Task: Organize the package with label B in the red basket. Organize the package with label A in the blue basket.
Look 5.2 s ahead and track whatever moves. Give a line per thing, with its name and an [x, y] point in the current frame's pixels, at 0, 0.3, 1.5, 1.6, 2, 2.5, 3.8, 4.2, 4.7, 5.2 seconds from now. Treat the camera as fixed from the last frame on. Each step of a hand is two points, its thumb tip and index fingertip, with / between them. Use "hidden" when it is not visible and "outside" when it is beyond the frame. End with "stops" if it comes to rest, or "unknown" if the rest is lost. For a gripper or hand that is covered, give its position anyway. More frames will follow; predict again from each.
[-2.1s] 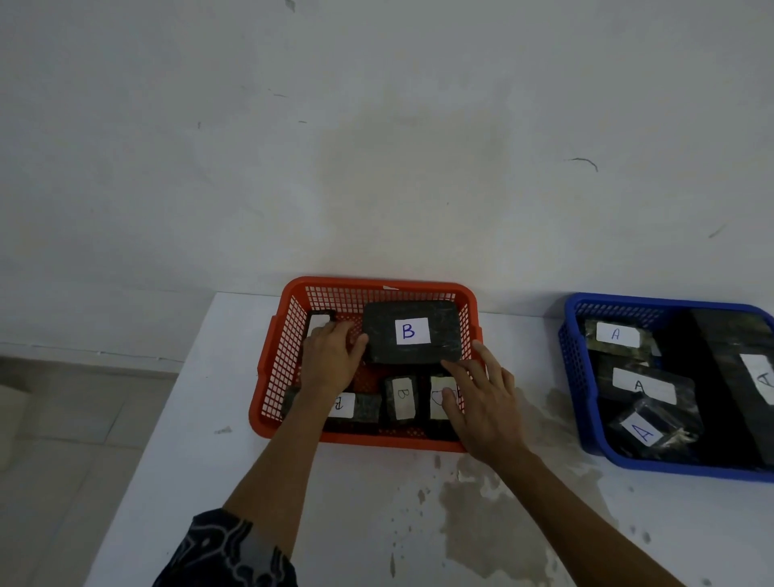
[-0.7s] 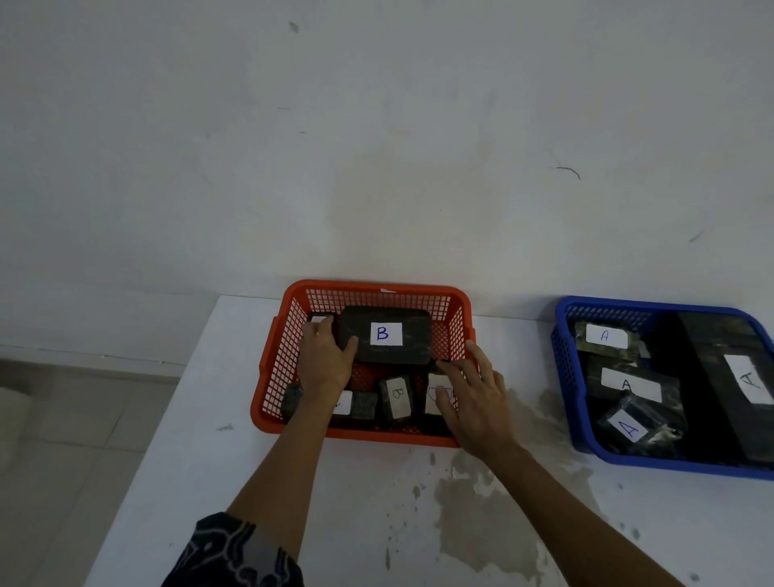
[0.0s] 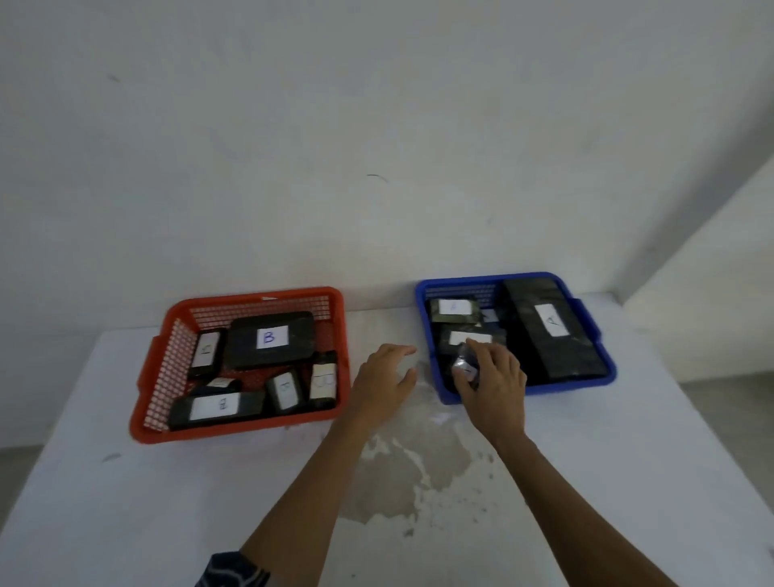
small shiny black package labeled A: [466, 364] [471, 363] [451, 340] [450, 341] [442, 344] [462, 339] [504, 326] [550, 329] [570, 327] [570, 327]
small olive taped package labeled A: hidden hidden [474, 376] [470, 376] [475, 373] [540, 350] [529, 316] [557, 319] [576, 319] [574, 319]
long dark package labeled A: [472, 338] [472, 338] [472, 338] [472, 338] [472, 338] [472, 338] hidden [469, 341] [465, 360] [457, 348]
left hand: [414, 366]/[415, 345] [455, 368]/[449, 346] [445, 340]/[431, 337] [444, 341]/[430, 338] [434, 343]/[421, 340] [453, 334]/[438, 333] [487, 324]/[479, 331] [485, 335]/[471, 317] [483, 354]/[459, 331] [463, 334]/[447, 310]
right hand: [457, 372]/[471, 346] [471, 376]/[480, 352] [484, 370]/[489, 356] [481, 373]/[487, 362] [485, 372]/[493, 361] [549, 345]/[550, 344] [540, 330]/[526, 331] [568, 329]/[562, 331] [591, 328]/[580, 332] [590, 328]/[578, 334]

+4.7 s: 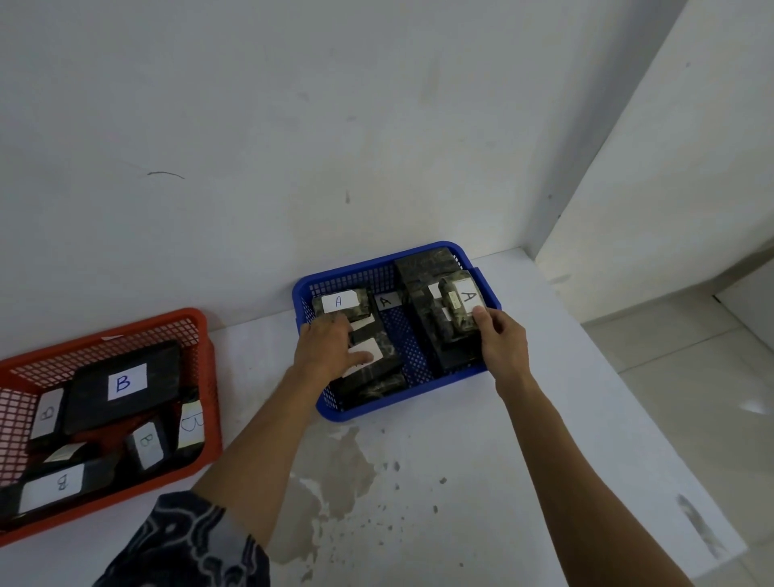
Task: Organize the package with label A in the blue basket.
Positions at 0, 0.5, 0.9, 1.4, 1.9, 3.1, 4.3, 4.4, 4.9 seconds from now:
small olive taped package labeled A: [463, 299] [462, 299] [464, 298] [406, 341] [409, 344] [413, 358] stops
long dark package labeled A: [364, 358] [352, 349] [351, 364] [352, 373] [352, 373] [352, 373] [352, 373] [352, 373] [357, 365]
small greenish package with blue A label: [341, 303] [341, 303] [341, 303] [341, 303] [341, 303] [350, 308] [389, 312] stops
left hand: [374, 354]/[348, 330] [343, 338]/[325, 312] [343, 366]/[328, 331] [388, 324]/[383, 315] [391, 331]/[390, 326] [357, 307]/[346, 293] [369, 293]/[367, 280] [355, 296]/[360, 289] [366, 333]/[359, 324]
right hand: [481, 306]/[473, 311] [480, 306]/[472, 312] [483, 304]/[475, 306] [425, 342]/[422, 338] [454, 317]/[462, 303] [448, 323]/[464, 300] [448, 325]/[464, 306] [446, 326]/[463, 310] [449, 320]/[468, 294]

